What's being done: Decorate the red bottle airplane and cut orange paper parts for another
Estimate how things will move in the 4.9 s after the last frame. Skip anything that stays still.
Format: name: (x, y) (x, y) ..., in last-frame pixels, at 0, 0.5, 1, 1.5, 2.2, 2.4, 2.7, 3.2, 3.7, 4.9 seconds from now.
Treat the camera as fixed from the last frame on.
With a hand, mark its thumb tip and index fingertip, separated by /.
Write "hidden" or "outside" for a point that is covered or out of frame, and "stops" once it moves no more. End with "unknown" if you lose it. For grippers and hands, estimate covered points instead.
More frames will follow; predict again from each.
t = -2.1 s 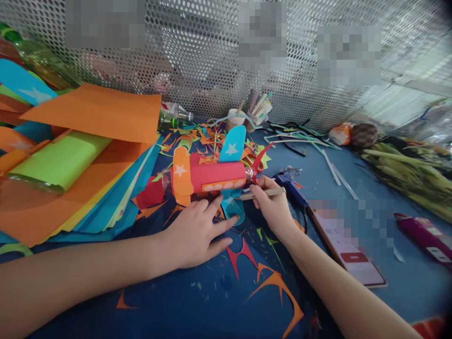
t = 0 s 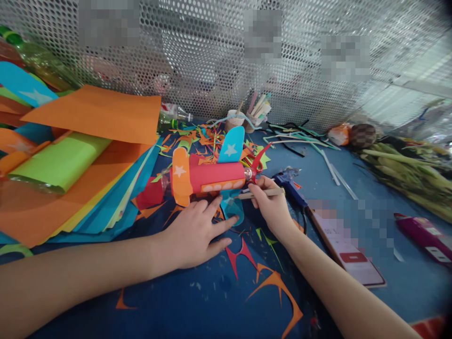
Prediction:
right hand: (250, 184)/(260, 195) (244, 190)/(254, 198) (245, 191)/(255, 199) (245, 192)/(254, 199) (244, 192)/(254, 198) (244, 191)/(255, 198) (245, 191)/(255, 198) (246, 190)/(255, 198) (252, 186)/(263, 195) (249, 189)/(259, 197)

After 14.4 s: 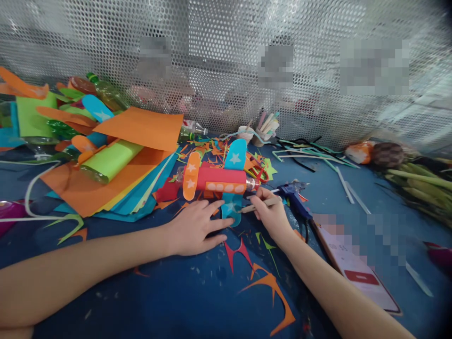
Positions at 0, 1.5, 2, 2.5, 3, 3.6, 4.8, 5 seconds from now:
red bottle airplane: (218, 181) (218, 181) (218, 181) (218, 181) (218, 181) (216, 174) (85, 93) (93, 107)
gray marker pen: (257, 206) (242, 213) (238, 209) (236, 215) (233, 217) (252, 189) (239, 180) (236, 181)
left hand: (226, 237)/(233, 221) (215, 213)/(221, 204) (219, 211)/(221, 210) (218, 220)/(216, 220) (218, 222)/(213, 222) (219, 203)/(223, 192) (128, 105)/(129, 94) (164, 152)/(161, 128)
right hand: (250, 196)/(259, 204) (238, 204)/(246, 212) (247, 196)/(244, 208) (243, 198)/(241, 211) (240, 200)/(240, 213) (270, 190)/(264, 195) (243, 198)/(238, 192) (239, 203)/(235, 190)

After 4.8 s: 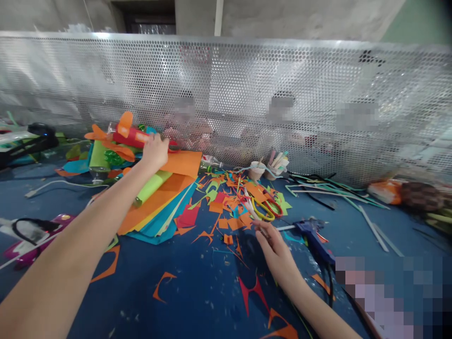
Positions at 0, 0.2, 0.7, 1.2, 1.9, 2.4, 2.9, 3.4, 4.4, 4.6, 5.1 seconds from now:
orange paper sheet: (180, 163) (180, 163) (182, 155) (183, 161) (183, 161) (183, 161) (183, 161) (189, 165) (224, 221) (223, 219) (220, 230)
clear plastic bottle: (208, 161) (208, 161) (208, 161) (208, 161) (211, 163) (219, 179) (227, 179) stops
left hand: (167, 148)/(168, 139) (187, 183)/(187, 163) (178, 161)/(173, 157) (210, 179)/(215, 170) (224, 167)/(223, 161) (249, 186)/(253, 183) (223, 178)/(232, 158) (189, 172)/(194, 166) (193, 236)/(200, 219) (193, 230)/(197, 215) (171, 227)/(196, 224)
right hand: (256, 231)/(251, 224) (253, 236)/(249, 223) (250, 239)/(252, 225) (249, 240)/(249, 226) (252, 240)/(248, 226) (250, 242)/(245, 229) (247, 243)/(245, 227) (247, 242)/(246, 226) (251, 239)/(254, 230) (251, 237)/(258, 222) (250, 260)/(233, 251)

